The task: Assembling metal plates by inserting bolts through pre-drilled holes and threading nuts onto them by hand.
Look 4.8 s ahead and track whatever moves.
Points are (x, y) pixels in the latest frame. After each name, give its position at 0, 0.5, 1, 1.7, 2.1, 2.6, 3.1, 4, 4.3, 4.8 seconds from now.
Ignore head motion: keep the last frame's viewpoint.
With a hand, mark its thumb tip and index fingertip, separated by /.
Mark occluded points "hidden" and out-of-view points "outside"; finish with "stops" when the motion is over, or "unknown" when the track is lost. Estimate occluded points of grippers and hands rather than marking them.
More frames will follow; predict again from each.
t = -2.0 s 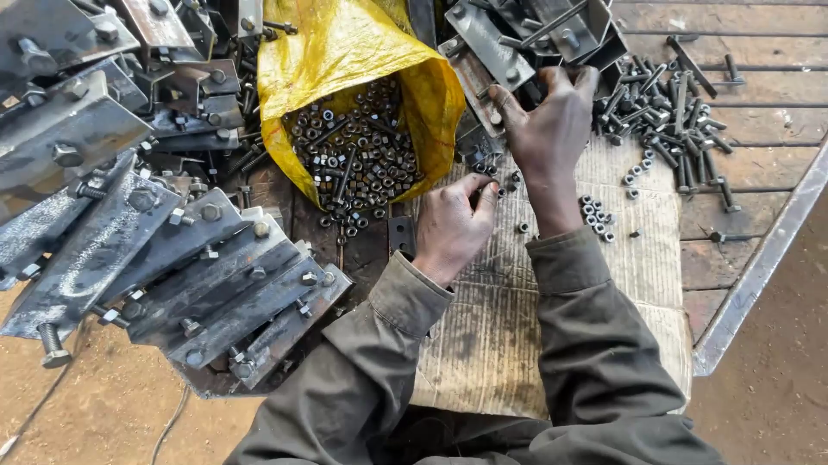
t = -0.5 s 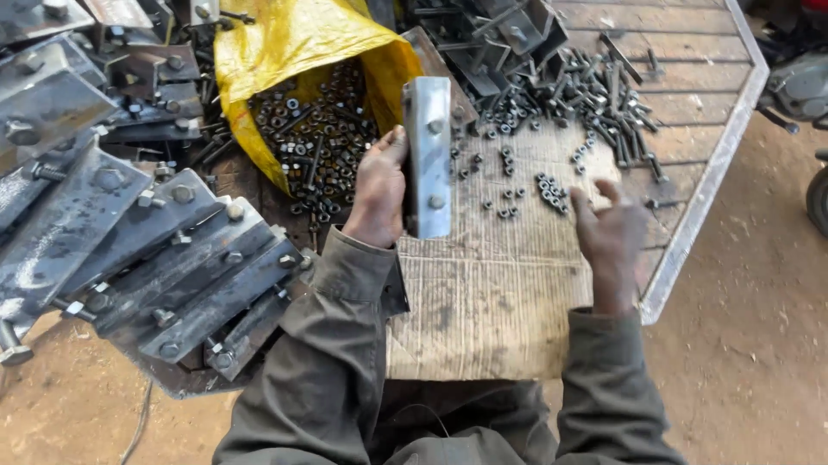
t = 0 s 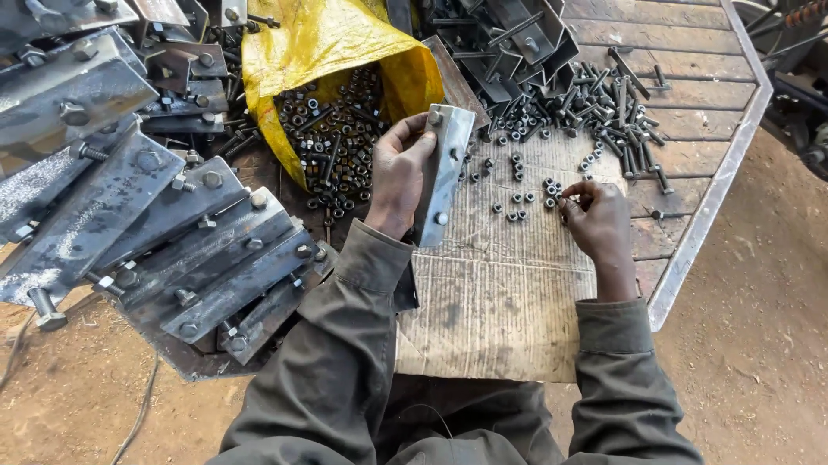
steel angle bracket with bolts: (442, 176) (441, 180) (440, 189) (430, 181) (436, 185) (441, 190) (421, 183) (422, 182) (421, 176) (400, 168)
steel hex nut: hidden hidden hidden (464, 125) (460, 129) (450, 129) (441, 130) (443, 131) (433, 126) (406, 109)
left hand: (439, 131)/(443, 116) (436, 125)/(439, 121) (436, 118)/(440, 129) (406, 110)/(443, 123) (413, 115)/(446, 127) (422, 121)/(449, 130) (392, 114)/(425, 120) (395, 113)/(422, 119) (414, 112)/(423, 114) (408, 120)/(415, 128)
right hand: (561, 205)/(563, 200) (547, 219)/(564, 221) (594, 184)/(581, 198) (464, 121)/(482, 124) (455, 120)/(457, 123) (471, 110)/(468, 149) (464, 117)/(452, 111) (465, 119)/(451, 122) (477, 122)/(463, 119) (443, 145)/(437, 138)

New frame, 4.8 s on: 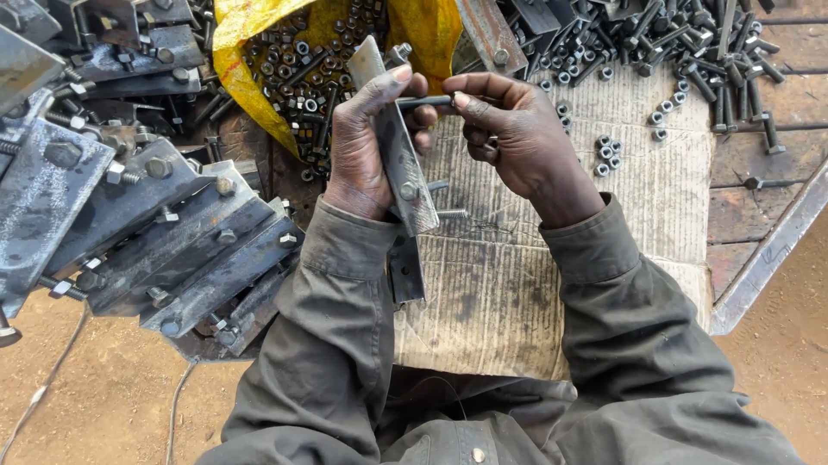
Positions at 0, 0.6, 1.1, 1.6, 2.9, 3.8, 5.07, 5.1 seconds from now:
steel angle bracket with bolts: (395, 136) (394, 135) (384, 132) (386, 132) (422, 92) (396, 75) stops
steel hex nut: (400, 54) (400, 57) (380, 52) (380, 53) hidden (363, 5) hidden hidden
steel hex nut: (455, 101) (455, 103) (444, 93) (441, 96) (432, 35) (424, 37) (428, 21) (426, 23)
left hand: (401, 71)/(415, 80) (406, 78)/(414, 71) (384, 70)/(391, 65) (387, 71)/(394, 67) (447, 82)/(455, 98) (430, 107)/(417, 102) (434, 105)/(421, 70) (434, 106)/(422, 70)
right hand: (454, 101)/(447, 91) (457, 92)/(455, 107) (465, 75)/(447, 122) (469, 72)/(442, 84) (439, 103)/(461, 147) (467, 90)/(446, 90) (496, 62)/(475, 119) (510, 55)/(478, 119)

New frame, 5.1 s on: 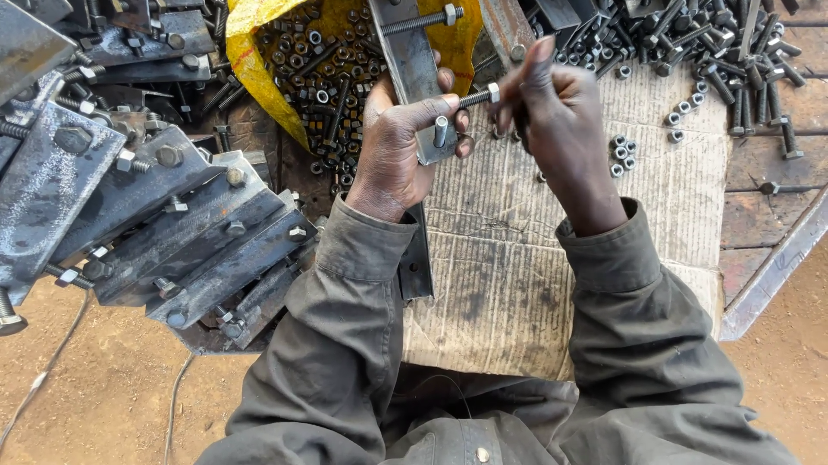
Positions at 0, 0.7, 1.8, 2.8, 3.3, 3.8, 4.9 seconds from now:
steel angle bracket with bolts: (414, 67) (402, 65) (398, 65) (354, 65) (354, 70) (362, 73) (362, 74)
steel hex nut: (449, 14) (436, 10) (425, 29) hidden hidden hidden hidden
steel hex nut: (493, 93) (476, 89) (462, 86) (413, 105) hidden hidden hidden
steel hex nut: hidden hidden (464, 115) (474, 97) (443, 126) (445, 132) (431, 140)
left hand: (454, 100)/(442, 62) (443, 96)/(427, 56) (429, 59)/(418, 50) (360, 42)/(372, 34) (360, 45)/(372, 40) (372, 52)/(378, 40) (367, 50)/(374, 36)
right hand: (538, 49)/(499, 115) (514, 56)/(490, 87) (458, 106)/(468, 128) (478, 83)/(456, 105) (441, 117)/(436, 115) (464, 103)/(456, 156) (451, 102)/(443, 143)

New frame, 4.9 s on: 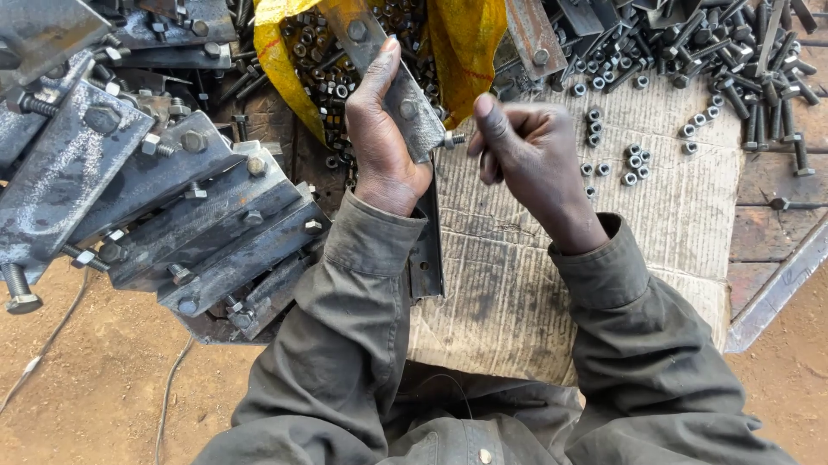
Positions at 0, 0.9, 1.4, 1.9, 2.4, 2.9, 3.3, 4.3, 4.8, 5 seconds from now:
steel angle bracket with drilled holes: (427, 243) (427, 243) (427, 243) (427, 243) (427, 243) (429, 248) (428, 212) (458, 139) (455, 133) (435, 125)
short steel bolt: hidden hidden hidden hidden hidden (481, 100) (482, 99) (489, 83) (478, 88) (504, 61)
short steel bolt: hidden hidden hidden hidden hidden (491, 77) (515, 62) (533, 74) (508, 96) (553, 72)
left hand: (392, 47)/(398, 33) (470, 76)/(489, 99) (472, 84)/(488, 107) (338, 54)/(344, 51) (346, 56)/(346, 46) (463, 128)/(429, 138) (432, 163)/(427, 168) (431, 71)/(449, 76) (422, 63)/(439, 73) (419, 58)/(431, 69)

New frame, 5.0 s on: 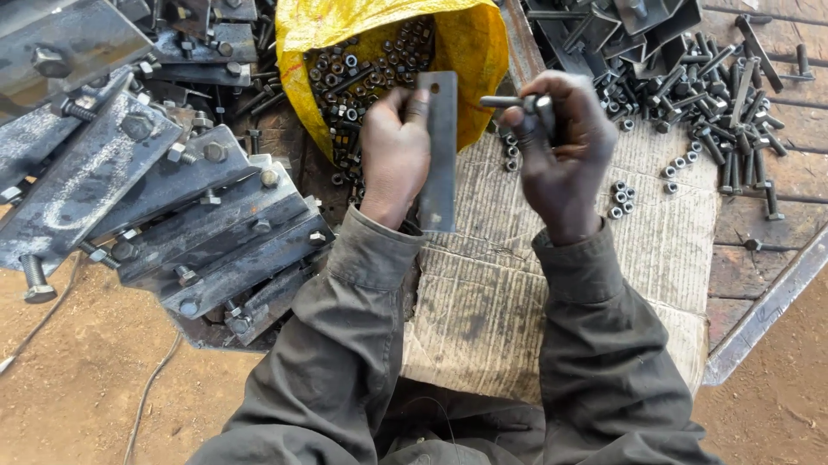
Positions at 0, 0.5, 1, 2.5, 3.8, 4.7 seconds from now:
steel angle bracket with drilled holes: (437, 152) (464, 174) (439, 155) (431, 146) (499, 261) (492, 245)
short steel bolt: (502, 102) (489, 114) (428, 88) (412, 84) hidden hidden
short steel bolt: (545, 115) (506, 131) (471, 145) (450, 207) hidden hidden
left hand: (426, 92)/(436, 103) (470, 117)/(474, 112) (421, 96)/(427, 85) (404, 92)/(408, 81) (537, 208)/(530, 213) (523, 173)/(527, 161)
right hand: (505, 107)/(519, 94) (495, 118)/(492, 102) (473, 146)/(461, 145) (608, 112)/(627, 123) (411, 134)/(397, 127) (371, 61)/(380, 81)

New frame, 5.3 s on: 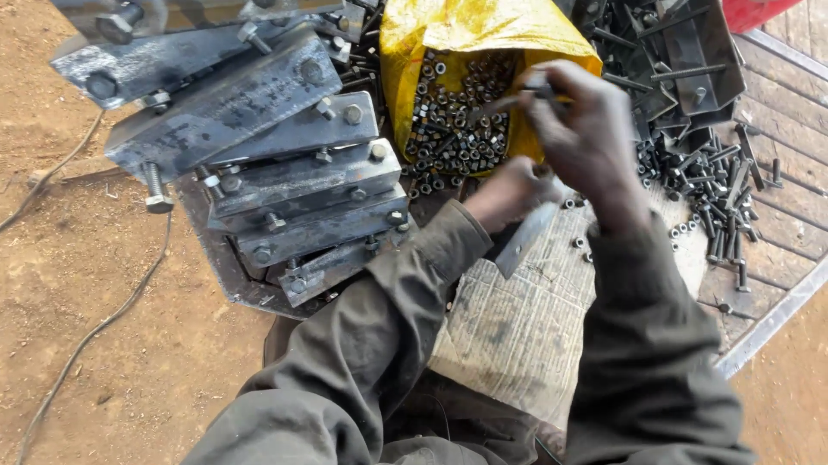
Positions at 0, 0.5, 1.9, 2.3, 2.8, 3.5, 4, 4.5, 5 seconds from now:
steel angle bracket with drilled holes: (528, 232) (535, 184) (498, 139) (510, 157) (512, 162) (518, 170) (520, 175) (538, 178) (537, 188)
pair of long steel bolts: (507, 102) (609, 147) (522, 143) (514, 156) (515, 163) (521, 172) (522, 178) (539, 188) (533, 197)
handful of hex nuts: hidden hidden hidden hidden (604, 202) (598, 203) (652, 168) (615, 170) (604, 173)
left hand: (558, 188)/(559, 177) (548, 165)/(526, 135) (509, 97)/(508, 97) (511, 100)/(519, 102) (516, 105)/(522, 103) (529, 112)/(533, 114) (540, 113)/(546, 118) (550, 100)/(555, 141) (551, 105)/(572, 137)
right hand: (529, 95)/(525, 85) (629, 129)/(624, 135) (525, 218)/(530, 160) (613, 224)/(624, 202) (604, 204)/(599, 193) (588, 214)/(587, 197) (661, 152)/(659, 138) (631, 138)/(609, 146) (585, 149)/(598, 162)

